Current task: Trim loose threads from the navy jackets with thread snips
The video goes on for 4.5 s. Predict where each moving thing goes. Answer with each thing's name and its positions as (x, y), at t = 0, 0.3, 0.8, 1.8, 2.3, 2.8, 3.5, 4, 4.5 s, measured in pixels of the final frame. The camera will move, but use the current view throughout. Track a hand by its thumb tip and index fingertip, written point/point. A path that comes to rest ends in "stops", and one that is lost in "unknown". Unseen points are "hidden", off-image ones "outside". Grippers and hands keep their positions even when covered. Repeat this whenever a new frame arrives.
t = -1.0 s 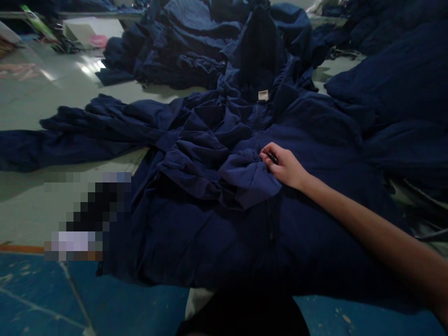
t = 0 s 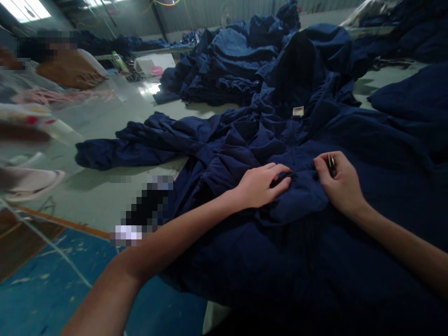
navy hooded jacket: (294, 168) (286, 163) (285, 164) hidden hidden hidden (280, 167) (279, 178) (279, 178)
black thread snips: (331, 165) (323, 166) (319, 171) hidden hidden hidden (318, 174) hidden hidden
smartphone: (146, 208) (146, 208) (146, 208) (146, 208) (146, 208) (146, 208) (140, 204) (124, 228) (155, 278)
left hand: (291, 179)/(291, 173) (289, 180)/(289, 175) (288, 181)/(288, 175) (163, 236)/(180, 223) (120, 247)/(137, 230) (125, 224)/(121, 210) (136, 227)/(126, 211) (126, 261)/(98, 243) (150, 328)/(131, 289)
right hand: (312, 159)/(315, 164) (306, 164)/(311, 167) (302, 168)/(305, 169) unknown

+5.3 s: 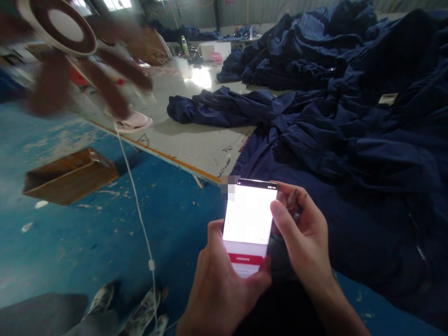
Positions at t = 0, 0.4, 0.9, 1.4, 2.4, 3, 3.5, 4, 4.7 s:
black thread snips: (294, 202) (288, 205) (286, 207) (276, 220) (281, 217) (279, 224) (274, 237) (278, 234) (281, 224)
smartphone: (249, 227) (245, 230) (244, 228) (236, 228) (242, 231) (240, 234) (237, 236) (241, 234) (245, 235)
left hand: (264, 260)/(235, 232) (261, 259)/(231, 234) (265, 259)/(232, 233) (260, 256)/(228, 234) (261, 257)/(228, 236) (223, 222)/(241, 215) (222, 223)/(238, 220) (227, 229)/(237, 214) (239, 235)/(246, 220)
right hand: (271, 201)/(269, 194) (265, 205)/(264, 196) (257, 213)/(262, 190) (255, 221)/(255, 205) (256, 215)/(261, 211) (261, 226)/(254, 205) (256, 264)/(253, 203) (263, 250)/(256, 203) (257, 219)/(263, 212)

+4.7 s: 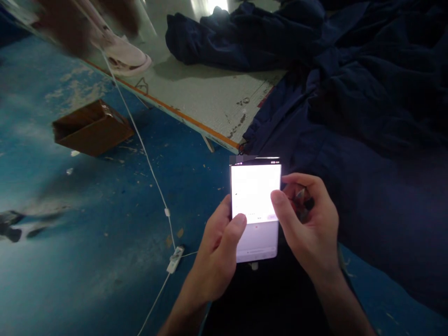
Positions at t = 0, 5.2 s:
navy hooded jacket: (413, 98) outside
black thread snips: (304, 202) outside
right hand: (272, 191)/(281, 184) outside

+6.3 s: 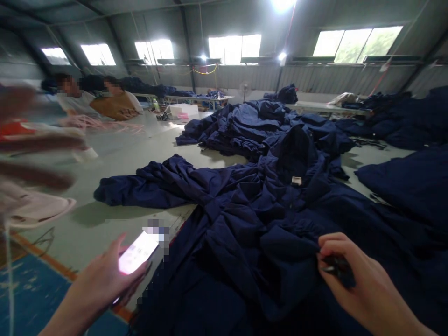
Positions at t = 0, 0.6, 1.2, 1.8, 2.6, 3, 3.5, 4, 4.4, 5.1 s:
navy hooded jacket: (290, 243) (295, 242) (299, 244) (307, 235) (301, 232) (300, 232) (299, 230) (299, 232) (299, 234) (303, 232)
black thread snips: (337, 268) (312, 331) (350, 269) hidden hidden (353, 258) (365, 256) (350, 252) (340, 262) (335, 262)
smartphone: (139, 253) (111, 246) stops
right hand: (326, 260)/(321, 257) (296, 303)/(296, 292) (315, 258)/(319, 271) (332, 241)/(336, 269) (318, 255)/(303, 243) (324, 251)/(320, 237) (330, 241)/(336, 246) (324, 238)/(322, 238) (313, 259)/(312, 242) (316, 258)/(314, 253)

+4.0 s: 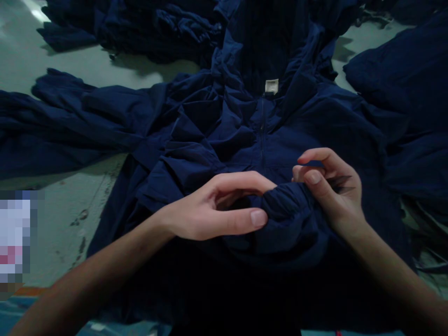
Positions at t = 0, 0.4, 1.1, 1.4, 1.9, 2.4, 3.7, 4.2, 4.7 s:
black thread snips: (336, 182) (320, 201) (314, 204) (331, 204) (316, 201) (319, 191) (282, 190) stops
left hand: (279, 227)/(291, 215) (279, 244)/(268, 228) (293, 245)/(288, 237) (288, 228)/(277, 217) (278, 215)/(270, 211) (276, 214)/(268, 208) (272, 216)/(268, 201) (270, 217)/(269, 205) (267, 218)/(266, 206)
right hand: (301, 169)/(296, 166) (281, 204)/(281, 177) (286, 208)/(283, 192) (284, 213)/(284, 197) (278, 196)/(280, 202) (286, 176)/(282, 183) (273, 196)/(260, 184) (271, 200)/(261, 188) (274, 193)/(268, 184)

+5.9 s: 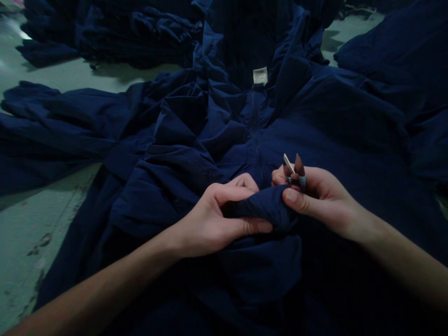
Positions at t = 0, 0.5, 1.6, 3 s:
black thread snips: (295, 175) (314, 174) (312, 184) (281, 202)
left hand: (281, 233)/(267, 230) (278, 222)/(276, 221) (283, 216)/(282, 223) (281, 220)/(273, 219)
right hand: (276, 195)/(283, 198) (274, 195)/(272, 184) (270, 197)/(281, 208) (282, 208)/(257, 192)

